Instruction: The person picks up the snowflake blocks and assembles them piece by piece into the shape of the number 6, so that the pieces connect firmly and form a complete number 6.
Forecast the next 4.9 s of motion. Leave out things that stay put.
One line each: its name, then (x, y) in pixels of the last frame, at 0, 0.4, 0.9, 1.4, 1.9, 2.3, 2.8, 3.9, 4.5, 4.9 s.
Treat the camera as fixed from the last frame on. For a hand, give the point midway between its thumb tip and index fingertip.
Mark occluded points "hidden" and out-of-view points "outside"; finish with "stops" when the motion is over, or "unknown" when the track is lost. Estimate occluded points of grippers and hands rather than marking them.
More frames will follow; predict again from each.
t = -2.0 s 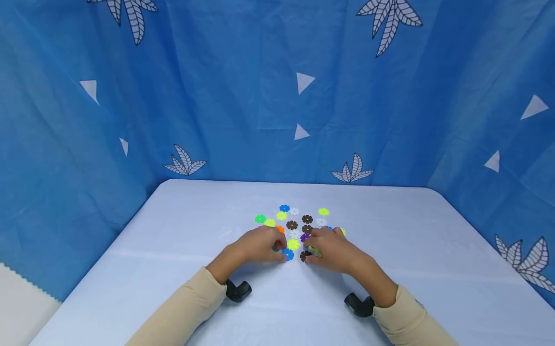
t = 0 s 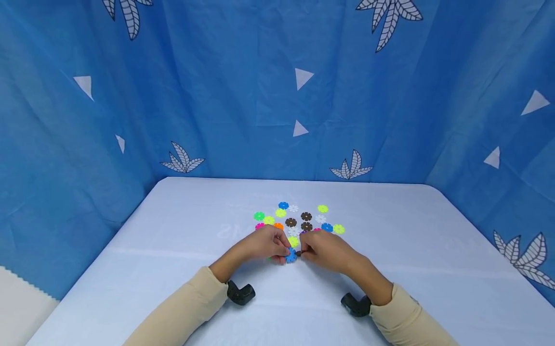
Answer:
neon yellow snowflake block: hidden hidden hidden (324, 253) (315, 252) (310, 253) (307, 256) (301, 248) stops
right hand: (302, 260) (301, 263) (307, 256) (325, 259) (316, 251) (310, 251) (308, 254) (314, 248) (318, 251) (314, 250)

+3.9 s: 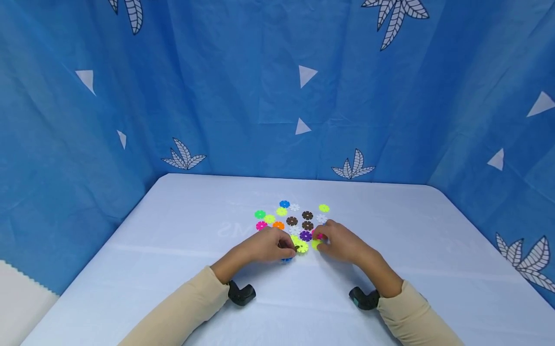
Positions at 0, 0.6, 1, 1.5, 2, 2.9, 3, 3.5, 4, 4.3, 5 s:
blue snowflake block: (286, 259) (287, 259) (288, 259) (289, 259) (288, 260) (289, 265) (289, 266) (289, 267) (294, 274) stops
brown snowflake block: (296, 249) hidden hidden hidden hidden hidden hidden hidden (296, 262) stops
neon yellow snowflake block: (317, 244) (320, 247) (313, 247) (311, 247) (311, 246) (307, 247) stops
white snowflake block: hidden hidden hidden hidden hidden hidden hidden hidden (335, 245) (335, 245) (320, 249)
right hand: (315, 247) (319, 250) (314, 249) (312, 250) (312, 250) (309, 254) (309, 254) (308, 254) (338, 247) (335, 249) (321, 247)

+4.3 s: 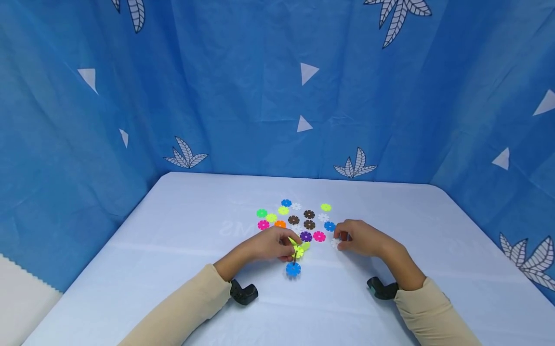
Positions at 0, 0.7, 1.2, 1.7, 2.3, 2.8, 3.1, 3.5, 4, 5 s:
white snowflake block: (336, 244) (321, 247) (317, 250) (315, 253) (314, 255) (313, 249) (310, 246) (307, 245) stops
pink snowflake block: (319, 236) (319, 236) (319, 236) (319, 236) (319, 236) (319, 236) (320, 238) (329, 242) (321, 244) (313, 243)
right hand: (335, 248) (322, 246) (319, 249) (316, 251) (315, 254) (318, 237) (322, 241) (332, 243) (323, 246) (316, 248)

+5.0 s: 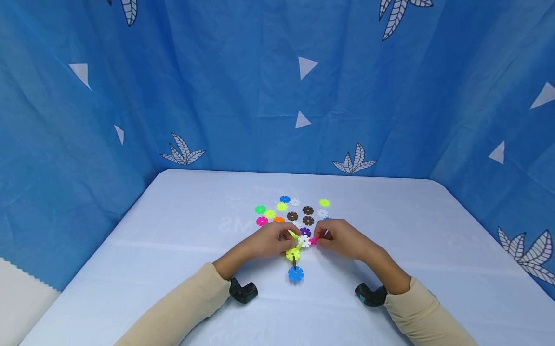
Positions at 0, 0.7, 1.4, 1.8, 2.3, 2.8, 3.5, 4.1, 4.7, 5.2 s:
purple snowflake block: (305, 232) (305, 232) (305, 232) (311, 239) (318, 239) (315, 242) (313, 245) (313, 242) stops
neon yellow snowflake block: (343, 222) (343, 222) (343, 222) (343, 222) (343, 222) (343, 222) (343, 222) (343, 222) (343, 225) (333, 235)
right hand: (316, 245) (313, 249) (310, 240) (312, 243) (320, 240) (318, 241) (313, 244) (328, 227) (341, 230) (334, 238)

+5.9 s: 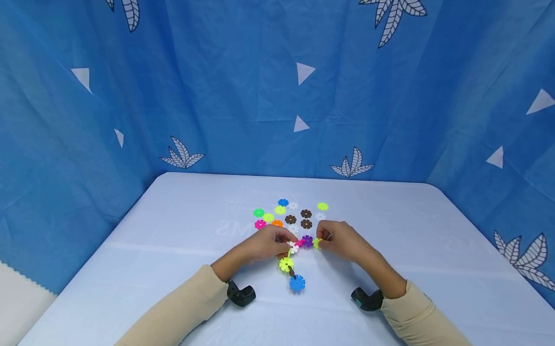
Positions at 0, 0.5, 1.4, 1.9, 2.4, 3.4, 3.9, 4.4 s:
blue snowflake block: (297, 284) (307, 292) (302, 300) (304, 299) (303, 300) (307, 298) stops
brown snowflake block: (291, 273) (300, 283) (294, 290) (294, 290) (295, 290) (298, 289) stops
neon yellow snowflake block: (286, 264) (292, 275) (286, 283) (286, 282) (286, 282) (289, 282) stops
neon yellow snowflake block: (290, 255) (292, 264) (286, 271) stops
white snowflake block: (293, 248) (291, 255) (286, 261) stops
pink snowflake block: (300, 243) (296, 249) (292, 254) stops
purple snowflake block: (307, 241) (303, 245) (299, 251) stops
neon yellow snowflake block: (317, 243) (313, 244) (307, 249) (309, 249) (308, 249) (307, 247) stops
blue snowflake block: (326, 224) (326, 224) (326, 224) (326, 224) (327, 226) (318, 246) (315, 247) (312, 248)
right hand: (319, 246) (316, 248) (309, 255) (312, 247) (330, 231) (320, 246) (317, 246) (314, 248)

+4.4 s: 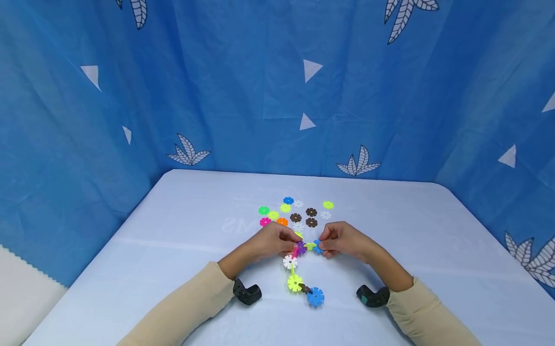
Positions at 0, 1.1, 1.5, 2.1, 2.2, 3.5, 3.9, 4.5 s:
blue snowflake block: (316, 297) (312, 300) (303, 298) (301, 297) (301, 296) (321, 297) (320, 290) (323, 293)
brown snowflake block: (306, 289) (302, 292) (293, 292) (291, 291) (291, 291) (310, 294) (309, 287) (312, 291)
neon yellow snowflake block: (296, 283) (292, 285) (282, 286) (280, 286) (280, 287) (298, 293) (297, 286) (301, 290)
neon yellow snowflake block: (292, 272) (288, 274) (280, 275) (275, 276) (275, 276) (290, 283) (290, 276) (293, 282)
white snowflake block: (290, 262) (285, 264) (276, 265) (272, 266) (272, 266) (283, 274) (284, 268) (286, 272)
pink snowflake block: (295, 254) (291, 255) (281, 255) (276, 257) (276, 257) (283, 265) (285, 258) (286, 262)
purple snowflake block: (301, 249) (296, 250) (286, 250) (281, 250) (281, 250) (286, 256) stops
neon yellow snowflake block: (310, 246) (304, 247) (294, 246) stops
blue snowflake block: (317, 247) (314, 247) (304, 246) stops
neon yellow snowflake block: (298, 235) (298, 235) (298, 235) (302, 239) (308, 243) stops
left hand: (299, 248) (293, 250) (283, 250) (278, 251) (278, 252) (289, 251) (296, 238) (295, 243)
right hand: (319, 247) (314, 240) (311, 235) (307, 245) (310, 247) (317, 248) stops

